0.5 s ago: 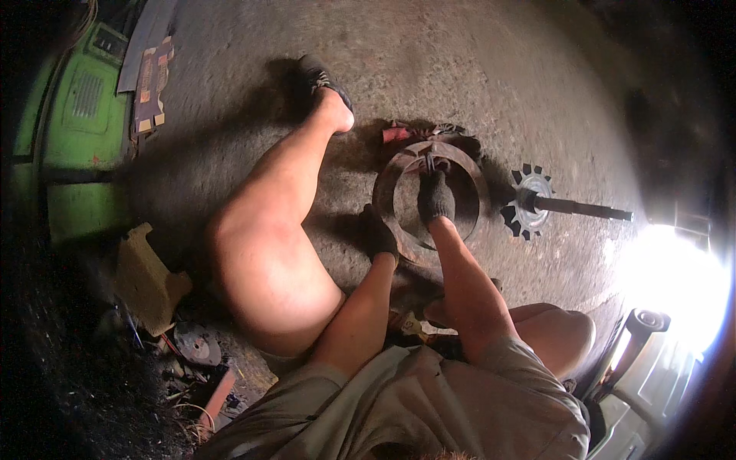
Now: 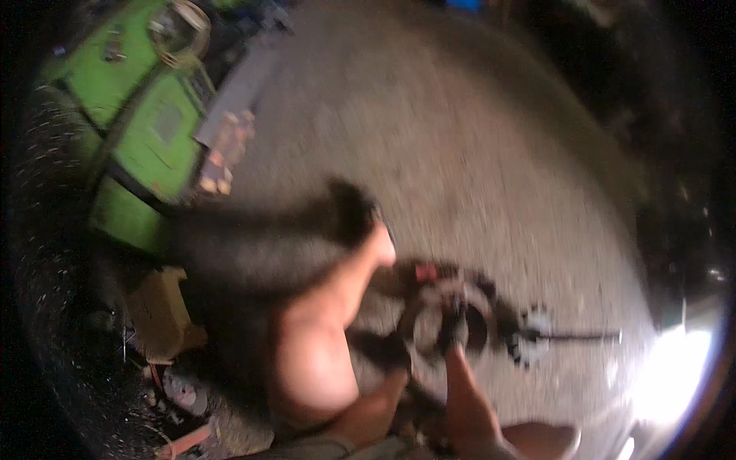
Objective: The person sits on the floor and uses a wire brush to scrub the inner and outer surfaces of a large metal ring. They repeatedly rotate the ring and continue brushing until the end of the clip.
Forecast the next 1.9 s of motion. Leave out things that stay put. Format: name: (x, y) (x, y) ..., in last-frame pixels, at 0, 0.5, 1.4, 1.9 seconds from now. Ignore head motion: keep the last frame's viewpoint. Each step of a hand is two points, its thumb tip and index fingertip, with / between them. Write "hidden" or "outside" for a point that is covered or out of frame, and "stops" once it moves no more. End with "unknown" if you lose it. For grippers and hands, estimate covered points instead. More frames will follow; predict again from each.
slim metal hand tool: (458, 306) (467, 327) (490, 346) (493, 312)
left hand: (385, 297)/(383, 301) (387, 274)/(384, 277) (398, 329)/(386, 327) (386, 334)/(377, 328)
right hand: (446, 311)/(448, 313) (456, 321)/(449, 321) (472, 354)/(475, 355) (483, 321)/(482, 323)

